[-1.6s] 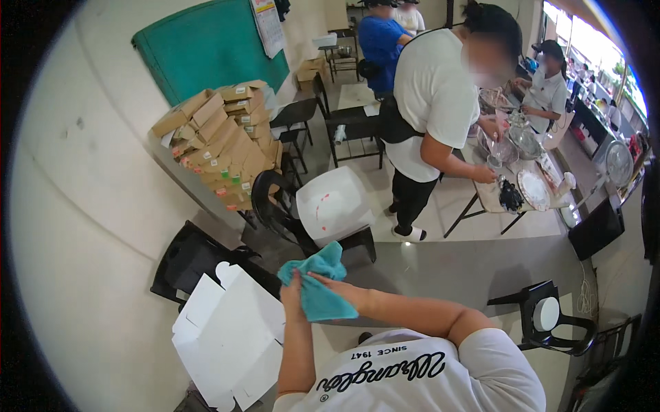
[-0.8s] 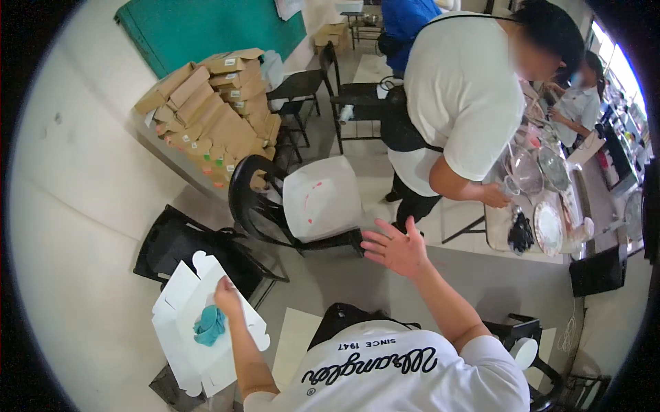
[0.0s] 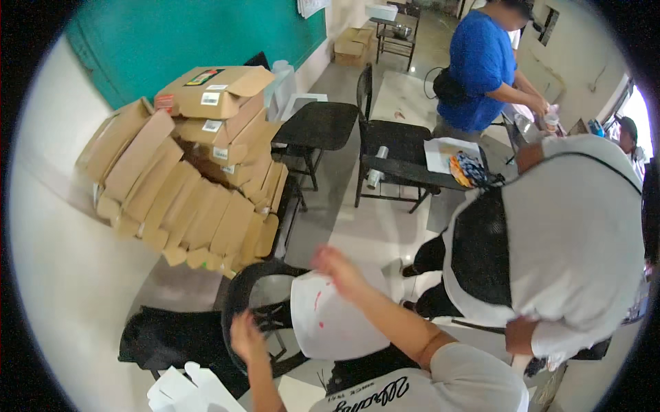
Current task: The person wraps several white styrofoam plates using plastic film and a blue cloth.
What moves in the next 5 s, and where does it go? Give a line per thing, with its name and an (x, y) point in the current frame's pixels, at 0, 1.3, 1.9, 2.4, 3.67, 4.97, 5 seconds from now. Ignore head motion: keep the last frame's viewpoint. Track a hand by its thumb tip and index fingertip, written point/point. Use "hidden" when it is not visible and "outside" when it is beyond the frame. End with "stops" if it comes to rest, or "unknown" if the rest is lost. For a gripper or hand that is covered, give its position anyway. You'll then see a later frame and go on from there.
roll of plastic film: (376, 168) (353, 286) (459, 400) outside hidden outside outside
left hand: (253, 321)/(249, 313) (345, 282)/(361, 282) outside unknown
right hand: (328, 251)/(321, 248) (390, 314)/(387, 289) outside unknown

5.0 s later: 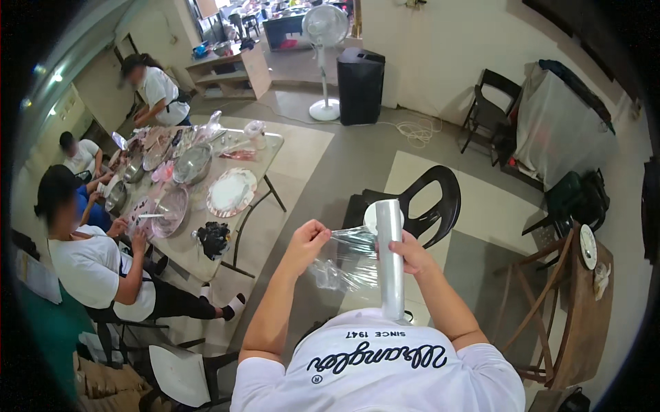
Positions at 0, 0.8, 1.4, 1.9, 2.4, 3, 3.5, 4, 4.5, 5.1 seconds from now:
roll of plastic film: (390, 260) (380, 257) (380, 260) (422, 284) (427, 264) (449, 242) (435, 243) (424, 242) (392, 210) (313, 164)
crumpled scrap of plastic film: hidden hidden hidden hidden hidden (317, 281) (295, 270) (319, 318) (317, 301) (217, 217)
left hand: (328, 231)/(326, 236) (306, 248)/(307, 243) (364, 253)/(361, 257) (328, 321)/(329, 312) (339, 304)/(342, 303) (309, 265)/(312, 249) (277, 252)/(276, 241) (314, 305)/(309, 309) (318, 300)/(314, 298) (211, 209)/(212, 202)
right hand: (397, 239)/(379, 229) (380, 241)/(364, 224) (371, 266)/(368, 239) (411, 314)/(394, 279) (423, 285)/(406, 252) (450, 238)/(445, 211) (441, 252)/(428, 222) (429, 248)/(411, 223) (394, 211)/(383, 192) (313, 158)/(314, 148)

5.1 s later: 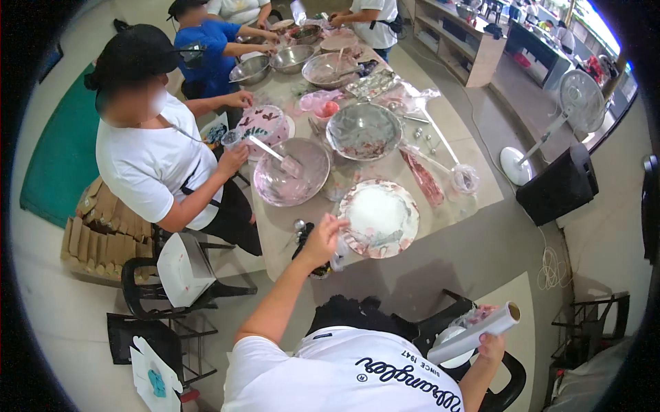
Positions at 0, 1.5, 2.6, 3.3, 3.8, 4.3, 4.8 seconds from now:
roll of plastic film: (474, 334) (448, 382) (449, 371) (458, 363) (458, 363) (452, 365) (452, 363)
left hand: (340, 234)/(347, 225) (452, 375)/(445, 377) (456, 338)/(452, 340) (457, 323)/(457, 327) (453, 330)/(448, 332) (456, 319)/(452, 319) (458, 318)/(455, 317)
right hand: (481, 337)/(494, 309) (466, 382)/(460, 374) (461, 374)/(456, 364) (463, 356)/(464, 355) (462, 357)/(465, 356) (456, 357)/(459, 359) (455, 356)/(458, 358)

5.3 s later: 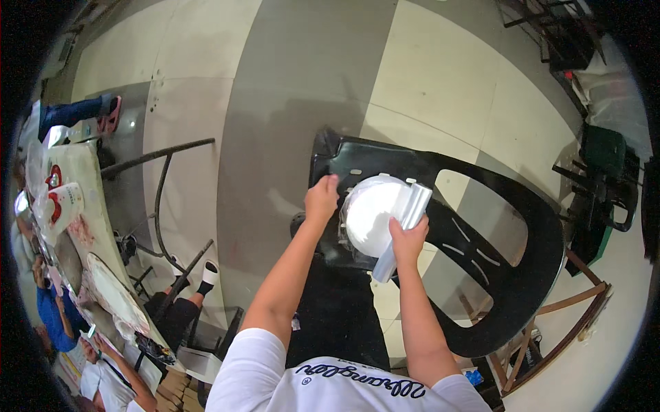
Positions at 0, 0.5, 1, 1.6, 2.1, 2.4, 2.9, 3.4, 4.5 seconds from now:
roll of plastic film: (403, 233) (403, 232) (402, 231) (402, 232) (401, 231) (402, 232) (401, 233) (415, 243) (399, 240)
left hand: (337, 179)/(334, 183) (333, 221)/(337, 226) (321, 198)/(323, 200) (353, 188)/(342, 188) (356, 198)/(355, 184) (343, 194)/(345, 193) (347, 194)/(342, 198) (353, 207)/(352, 207) (354, 211)/(353, 205)
right hand: (393, 220)/(418, 212) (395, 218)/(422, 211) (396, 218)/(423, 211) (395, 219)/(423, 210) (394, 219)/(423, 211) (396, 219)/(425, 211) (394, 220)/(419, 208) (412, 233)/(425, 217) (398, 230)/(407, 211)

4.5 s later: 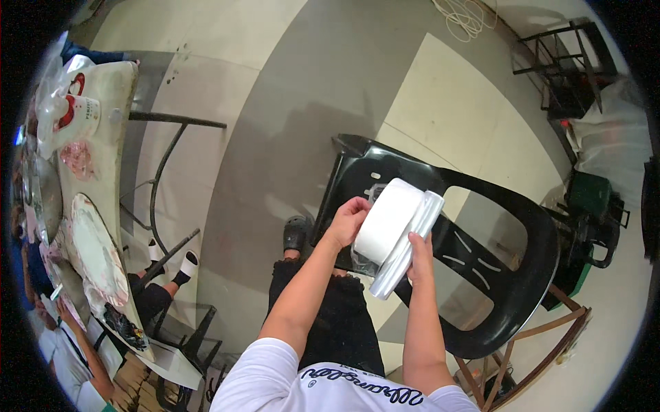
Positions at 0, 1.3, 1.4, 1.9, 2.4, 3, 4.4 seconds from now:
roll of plastic film: (407, 245) (403, 247) (411, 254) (465, 333) (496, 393) (509, 399) outside
thick white styrofoam disc: (390, 220) (367, 221) (368, 225) (369, 318) outside outside hidden
left hand: (369, 212)/(368, 206) (355, 225)/(332, 202) (355, 233)/(326, 204) (298, 300)/(279, 240) (243, 388)/(241, 316) outside/(222, 328) unknown
right hand: (410, 234)/(416, 220) (425, 237)/(404, 218) (416, 249)/(410, 220) (470, 349)/(476, 268) (516, 411)/(525, 342) (535, 411)/(535, 360) unknown

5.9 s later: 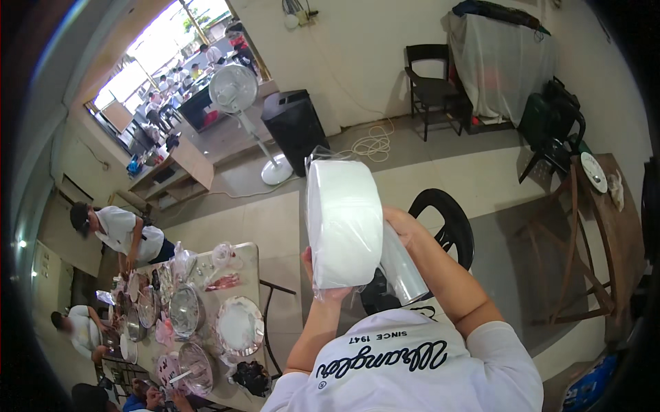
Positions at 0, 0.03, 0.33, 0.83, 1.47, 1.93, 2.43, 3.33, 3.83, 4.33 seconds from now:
roll of plastic film: (398, 263) (398, 262) (386, 243) (393, 254) (407, 312) hidden hidden (388, 256) (401, 281) (388, 293)
thick white styrofoam disc: (344, 224) (342, 223) (307, 234) (305, 249) (359, 251) (410, 258) (412, 244) (345, 244) (364, 274) (368, 295)
left hand: (301, 248)/(331, 226) (302, 249)/(331, 227) (312, 250)/(330, 233) (322, 255)/(338, 242) (322, 267)/(345, 241) (354, 271)/(379, 252) (362, 256)/(382, 240) (338, 247)/(349, 239) (328, 277)/(356, 271) (347, 297)/(360, 298)
right hand: (368, 210)/(356, 214) (367, 210)/(356, 214) (373, 209)/(362, 214) (380, 218)/(369, 219) (365, 229)/(353, 227) (395, 241)/(384, 239) (406, 241)/(395, 239) (374, 234)/(370, 226) (389, 265)/(398, 257) (381, 280)/(395, 272)

